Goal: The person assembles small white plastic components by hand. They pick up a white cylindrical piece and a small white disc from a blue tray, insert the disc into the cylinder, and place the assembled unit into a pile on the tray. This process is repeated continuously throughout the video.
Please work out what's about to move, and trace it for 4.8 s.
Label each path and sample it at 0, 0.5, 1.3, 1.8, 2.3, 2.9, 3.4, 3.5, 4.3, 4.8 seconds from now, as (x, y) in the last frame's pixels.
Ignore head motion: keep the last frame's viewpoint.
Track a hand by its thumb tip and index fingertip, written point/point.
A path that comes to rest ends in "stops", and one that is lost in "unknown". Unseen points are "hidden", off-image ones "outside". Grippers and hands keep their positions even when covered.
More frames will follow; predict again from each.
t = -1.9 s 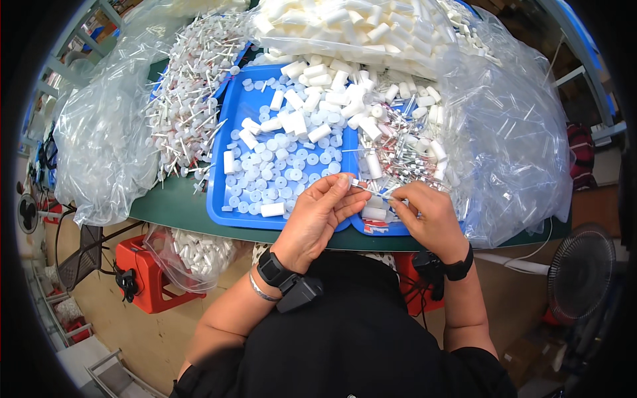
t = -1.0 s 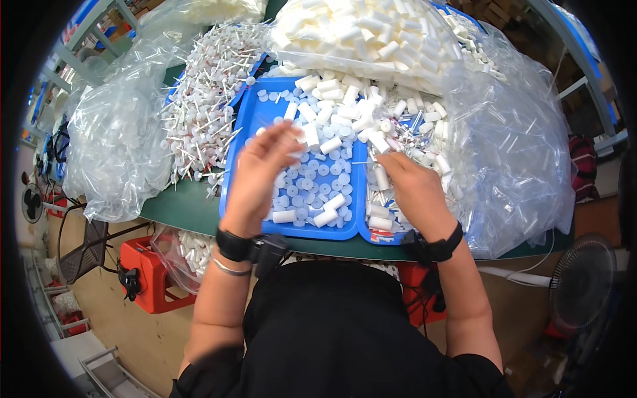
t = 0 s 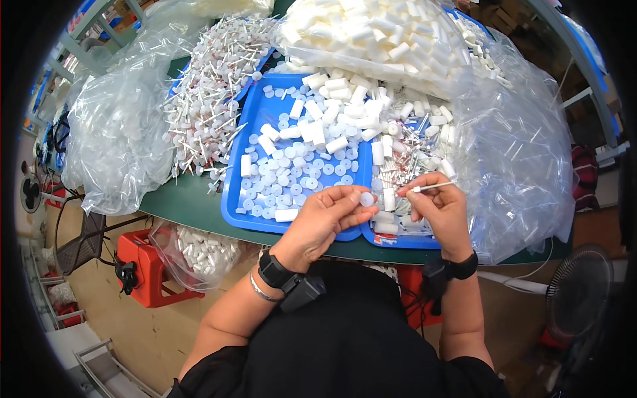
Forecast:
small translucent white disc: (366, 200) (377, 207) (381, 212) (379, 211) (367, 192) (344, 185) (347, 189) (348, 189) (358, 193) (372, 200)
thin white pin with wires: (430, 187) (416, 206) (396, 216) (388, 213) (382, 203) (361, 196) (364, 199) (364, 199) (373, 204) (389, 211)
left hand: (356, 194)/(368, 195) (368, 201)/(379, 198) (371, 206)/(379, 203) (370, 208)/(380, 207) (356, 188)/(368, 187) (333, 178)/(344, 180) (337, 183)/(348, 185) (339, 184)/(348, 185) (349, 187)/(357, 190) (364, 194)/(372, 195)
right hand: (412, 195)/(409, 186) (398, 212)/(396, 205) (399, 221)/(399, 213) (390, 221)/(390, 215) (405, 216)/(405, 211) (426, 233)/(427, 227) (434, 223)/(436, 216) (432, 232)/(433, 225) (427, 222)/(428, 225) (421, 230)/(424, 226)

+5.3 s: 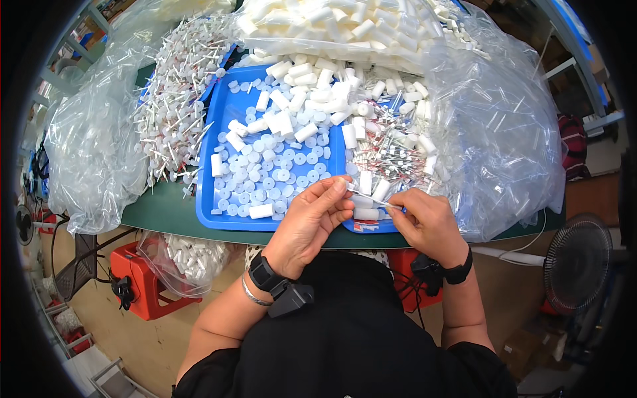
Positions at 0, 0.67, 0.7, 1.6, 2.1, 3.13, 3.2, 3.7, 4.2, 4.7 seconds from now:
small translucent white disc: (349, 186) (329, 174) (304, 156) hidden hidden hidden hidden hidden hidden hidden
thin white pin with wires: (367, 196) (347, 186) (324, 168) hidden hidden hidden hidden hidden hidden hidden
small translucent white disc: hidden hidden hidden hidden hidden (353, 195) (355, 196) (334, 178) (333, 180) (342, 184)
thin white pin with wires: hidden hidden hidden hidden hidden (363, 199) (363, 197) (351, 186) (351, 190) (361, 193)
left hand: (338, 181)/(348, 181) (314, 176)/(325, 162) (297, 166)/(308, 151) (315, 179)/(315, 166) (323, 178)/(314, 159) (341, 193)/(354, 187) (342, 195)/(356, 189) (319, 175)/(333, 175) (319, 173)/(334, 177) (328, 179)/(342, 179)
right hand: (394, 212)/(397, 206) (383, 199)/(380, 194) (388, 195)/(386, 189) (393, 169)/(390, 164) (400, 175)/(400, 160) (374, 205)/(377, 202) (369, 207)/(373, 204) (405, 188)/(405, 181) (406, 205)/(409, 206) (403, 206)/(403, 198)

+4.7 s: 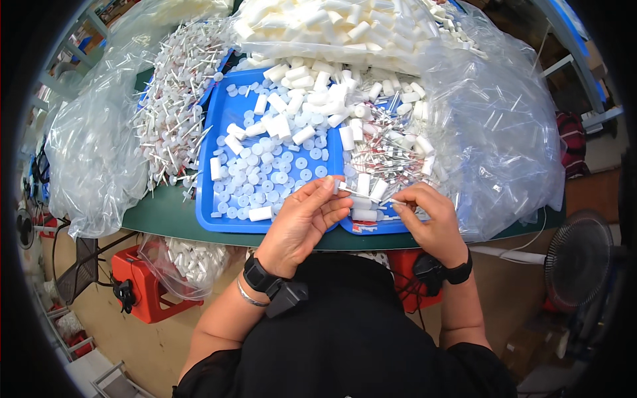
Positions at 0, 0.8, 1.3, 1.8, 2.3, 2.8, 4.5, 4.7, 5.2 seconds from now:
small translucent white disc: (340, 185) (340, 187) (349, 195) hidden hidden hidden hidden hidden hidden
left hand: (326, 180)/(340, 180) (328, 184)/(339, 181) (340, 197)/(352, 185) (194, 115)/(207, 109) (299, 188)/(306, 176) (298, 193)/(301, 183) (341, 190)/(353, 188) stops
right hand: (401, 206)/(401, 198) (389, 204)/(391, 199) (365, 198)/(359, 202) (403, 190)/(402, 178) (392, 193)/(391, 185) (387, 188)/(382, 184) (412, 180)/(407, 178) (411, 185)/(406, 181) (407, 192)/(404, 187)

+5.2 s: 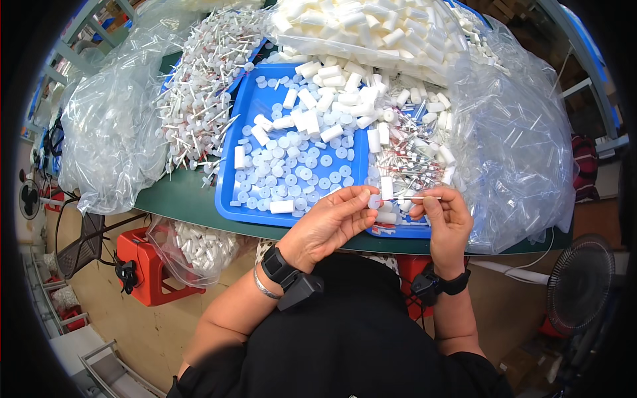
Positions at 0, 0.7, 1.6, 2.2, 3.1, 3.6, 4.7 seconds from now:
small translucent white disc: (374, 201) (378, 202) (354, 186) (359, 188) (374, 194) (323, 150) hidden
thin white pin with wires: (416, 198) (386, 204) (368, 199) (374, 202) (388, 203) (343, 165) hidden
left hand: (364, 191)/(376, 193) (368, 200)/(380, 199) (342, 181)/(356, 179) (347, 182)/(361, 182) (367, 193)/(376, 183) (313, 154)/(324, 143) (328, 189)/(332, 177)
right hand: (428, 199)/(425, 193) (395, 214)/(394, 204) (422, 222)/(423, 221) (423, 204)/(425, 203) (401, 212)/(401, 201) (402, 195)/(405, 175) (432, 187)/(438, 183)

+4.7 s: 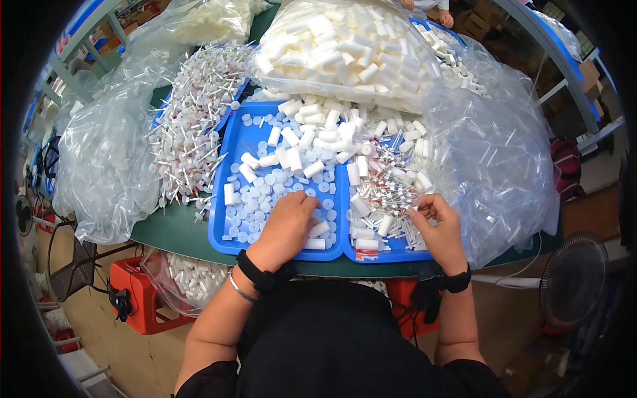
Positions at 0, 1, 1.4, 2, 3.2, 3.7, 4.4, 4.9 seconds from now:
small translucent white disc: hidden (358, 231) (354, 230) (359, 231) (355, 234) (352, 231) (344, 224) (347, 226)
thin white pin with wires: hidden (395, 221) (389, 228) (383, 231) (365, 236) (364, 242) (358, 234) (363, 235)
left hand: (313, 221)/(317, 210) (349, 229)/(363, 232) (342, 226)/(357, 234) (352, 231)/(361, 231) (343, 232)/(354, 232) (338, 227)/(348, 230) (334, 221)/(344, 225) (337, 221)/(344, 226)
right hand: (411, 213)/(416, 209) (373, 229)/(376, 222) (369, 234)/(372, 227) (368, 241)/(369, 228) (369, 244)/(370, 239) (373, 245)/(371, 237) (422, 240)/(425, 243) (413, 239)/(417, 240)

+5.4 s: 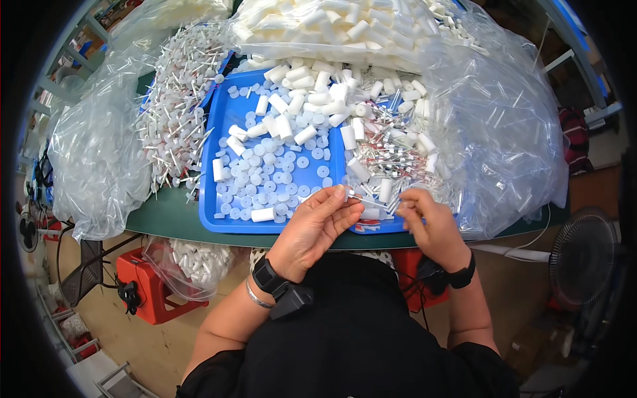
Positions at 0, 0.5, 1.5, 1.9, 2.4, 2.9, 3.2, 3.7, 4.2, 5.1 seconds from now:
small translucent white disc: (348, 192) (349, 192) (360, 203) (360, 202) (361, 205) (357, 204) (359, 204) (259, 140) hidden hidden
thin white pin with wires: (367, 201) (368, 202) (367, 209) (372, 211) (367, 210) (334, 185) (314, 169) (280, 145) hidden hidden
left hand: (338, 189)/(348, 192) (338, 190)/(346, 191) (351, 202)/(360, 201) (350, 203)/(357, 206) (355, 208)/(360, 204) (345, 204)/(354, 204) (347, 204)/(356, 202) (248, 147)/(255, 144) (307, 182)/(309, 166) (319, 174)/(321, 163)
right hand: (403, 211)/(405, 202) (388, 212)/(393, 205) (371, 219)/(367, 205) (364, 216)/(367, 195) (369, 215)/(369, 208) (364, 215)/(363, 214) (366, 214)/(364, 216) (384, 200)/(391, 169) (389, 177)/(390, 172) (382, 197)/(385, 193)

